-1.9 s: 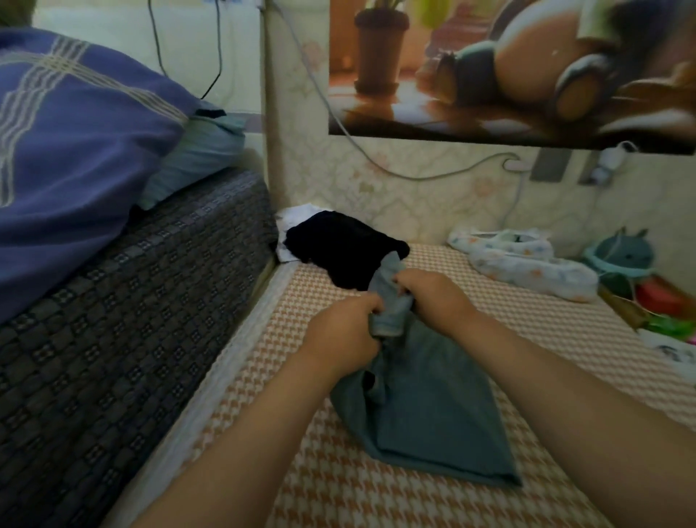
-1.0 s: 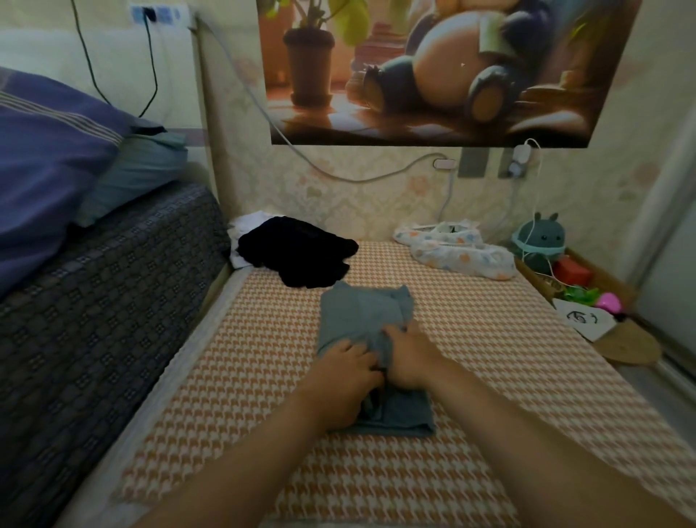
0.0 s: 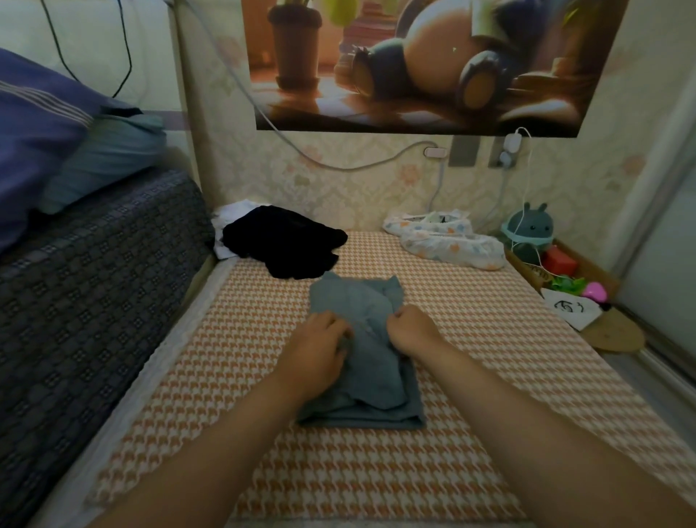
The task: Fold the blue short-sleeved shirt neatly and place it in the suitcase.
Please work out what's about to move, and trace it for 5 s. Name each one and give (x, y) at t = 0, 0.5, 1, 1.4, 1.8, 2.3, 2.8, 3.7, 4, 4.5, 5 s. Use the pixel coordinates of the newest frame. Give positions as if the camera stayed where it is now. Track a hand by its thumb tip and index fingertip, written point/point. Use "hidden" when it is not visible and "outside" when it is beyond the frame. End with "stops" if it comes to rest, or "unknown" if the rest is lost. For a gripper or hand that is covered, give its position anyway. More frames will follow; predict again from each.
blue-gray short-sleeved shirt: (368, 354) (363, 351) (359, 353) (356, 343) (356, 342) (362, 360) (371, 343) (365, 356) (361, 353) (364, 364) (339, 357)
left hand: (345, 350)/(349, 336) (346, 410)/(353, 354) (328, 410)/(329, 411) (355, 403)/(351, 352) (333, 417)/(349, 355) (315, 343)/(313, 356) (375, 364)/(370, 337) (326, 362)/(312, 362) (324, 326)/(306, 323) (363, 337)/(358, 316) (311, 352)/(292, 372)
right hand: (392, 316)/(392, 327) (397, 316)/(396, 312) (401, 365)/(401, 371) (353, 403)/(361, 348) (385, 405)/(361, 353) (401, 353)/(405, 360) (396, 335)/(402, 316) (405, 362)/(419, 362) (405, 321)/(405, 316) (366, 332)/(360, 321) (347, 346)/(335, 321)

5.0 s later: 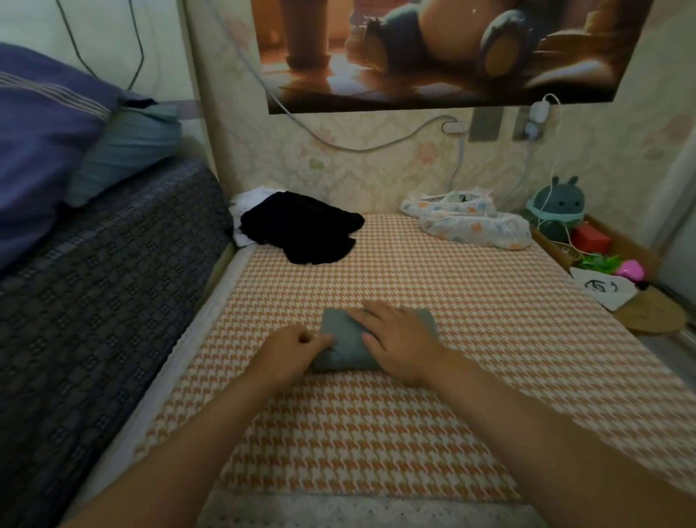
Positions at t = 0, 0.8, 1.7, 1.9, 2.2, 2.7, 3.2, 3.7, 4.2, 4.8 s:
blue-gray short-sleeved shirt: (357, 340) (371, 345) (356, 352) (354, 357) (360, 352) (459, 318) (508, 385) (499, 391) (545, 374) outside
left hand: (329, 335)/(311, 355) (354, 371)/(363, 308) (337, 315)/(321, 317) (360, 317)/(331, 315) (362, 323)/(344, 311) (435, 332)/(442, 307) (493, 335)/(490, 337) (504, 428)/(489, 344) (527, 391)/(527, 363) outside
right hand: (365, 329)/(353, 305) (392, 375)/(367, 305) (362, 338)/(367, 311) (362, 350)/(367, 320) (362, 346)/(376, 296) (496, 330)/(495, 308) (534, 390)/(539, 394) (515, 407)/(502, 341) (570, 392)/(548, 346) outside

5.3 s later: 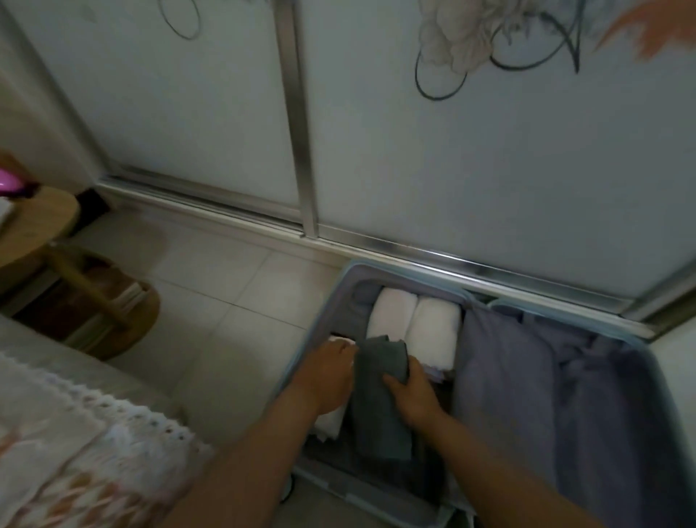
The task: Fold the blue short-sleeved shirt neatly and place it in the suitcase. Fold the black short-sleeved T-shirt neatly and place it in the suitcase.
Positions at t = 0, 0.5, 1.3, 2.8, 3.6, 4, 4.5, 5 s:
blue-gray short-sleeved shirt: (378, 397) (374, 417) (364, 395) hidden hidden hidden hidden hidden
left hand: (359, 371)/(356, 350) (344, 406)/(352, 363) (337, 401)/(347, 365) unknown
right hand: (383, 377)/(393, 357) (366, 394)/(363, 358) (342, 432)/(362, 372) unknown

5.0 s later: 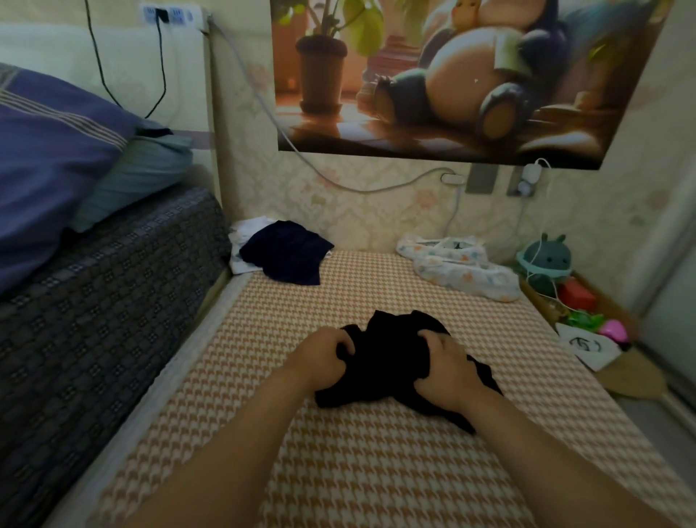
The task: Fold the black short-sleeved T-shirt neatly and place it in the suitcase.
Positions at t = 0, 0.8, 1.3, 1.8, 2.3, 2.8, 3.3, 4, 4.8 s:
black Superman T-shirt: (391, 361) (372, 433) (380, 435) (371, 412) (343, 401) (337, 398) (351, 371) (347, 394) (334, 379)
left hand: (335, 358)/(353, 352) (330, 375)/(332, 372) (365, 449)/(363, 394) (340, 344)/(342, 343) (321, 363)/(308, 311) (319, 369)/(337, 352) (330, 306)/(330, 256) (270, 376)/(290, 381) (324, 413)/(335, 411)
right hand: (415, 382)/(417, 336) (409, 387)/(416, 354) (387, 362)/(384, 369) (372, 304)/(371, 305) (349, 382)/(353, 326) (349, 418)/(354, 387) (370, 317)/(391, 269) (399, 418)/(386, 413) (376, 369)/(371, 364)

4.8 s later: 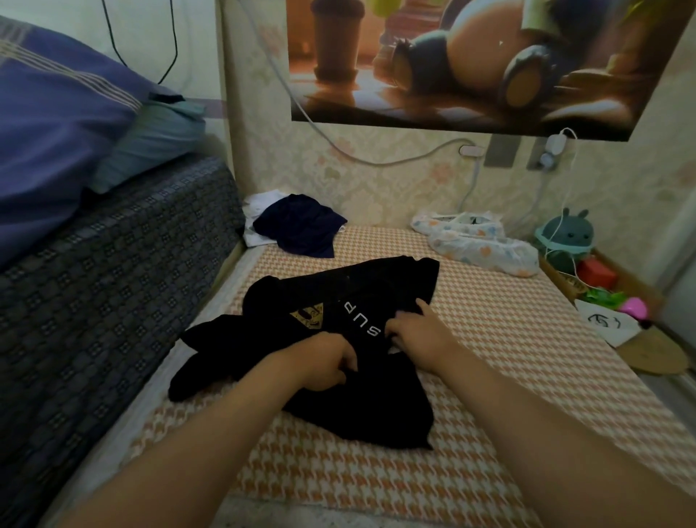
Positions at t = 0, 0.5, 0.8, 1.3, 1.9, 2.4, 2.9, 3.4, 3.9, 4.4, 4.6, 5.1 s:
black Superman T-shirt: (353, 340) (314, 381) (323, 379) (366, 347) (402, 356) (404, 324) (409, 329) (418, 318) (403, 323) (406, 322) (388, 364) (379, 352)
left hand: (342, 375)/(353, 374) (287, 345)/(282, 321) (272, 361)/(285, 354) (335, 316)/(352, 314) (365, 328)/(377, 302) (333, 268)/(339, 254) (401, 319)/(400, 299) (397, 368)/(413, 357) (334, 336)/(349, 322) (359, 326)/(367, 338) (312, 385)/(328, 373) (441, 424)/(445, 406)
right hand: (393, 336)/(387, 332) (295, 371)/(293, 381) (303, 354)/(289, 311) (397, 322)/(390, 319) (410, 312)/(403, 279) (471, 267)/(469, 255) (426, 311)/(423, 305) (455, 358)/(426, 333) (468, 351)/(448, 326) (453, 376)/(474, 373) (429, 400)/(429, 411) (480, 430)/(445, 386)

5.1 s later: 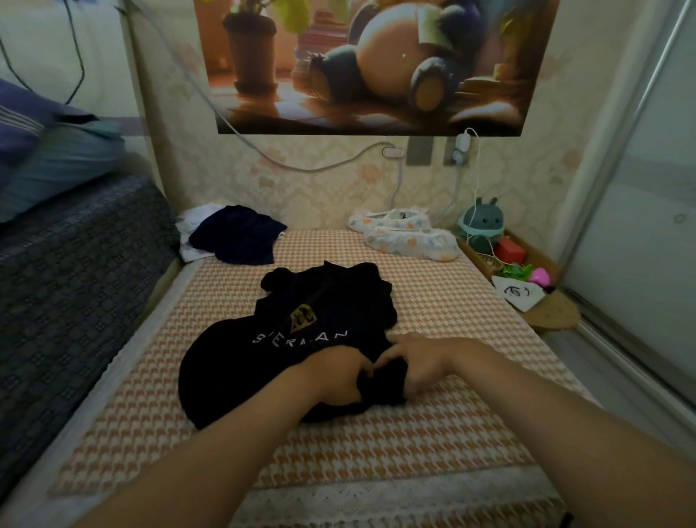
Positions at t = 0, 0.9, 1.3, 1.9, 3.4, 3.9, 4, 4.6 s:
black Superman T-shirt: (310, 343) (341, 387) (337, 379) (335, 375) (327, 368) (323, 365) (320, 362) (312, 364)
left hand: (367, 396)/(371, 381) (346, 333)/(347, 312) (353, 319)/(346, 293) (297, 284)/(302, 274) (268, 287)/(270, 284) (261, 281)/(267, 286) (238, 261)/(244, 256) (247, 298)/(247, 291)
right hand: (401, 396)/(373, 364) (363, 314)/(365, 285) (415, 295)/(421, 273) (365, 290)/(364, 282) (347, 287)/(343, 284) (300, 286)/(292, 269) (303, 285)/(296, 259) (301, 282)/(297, 271)

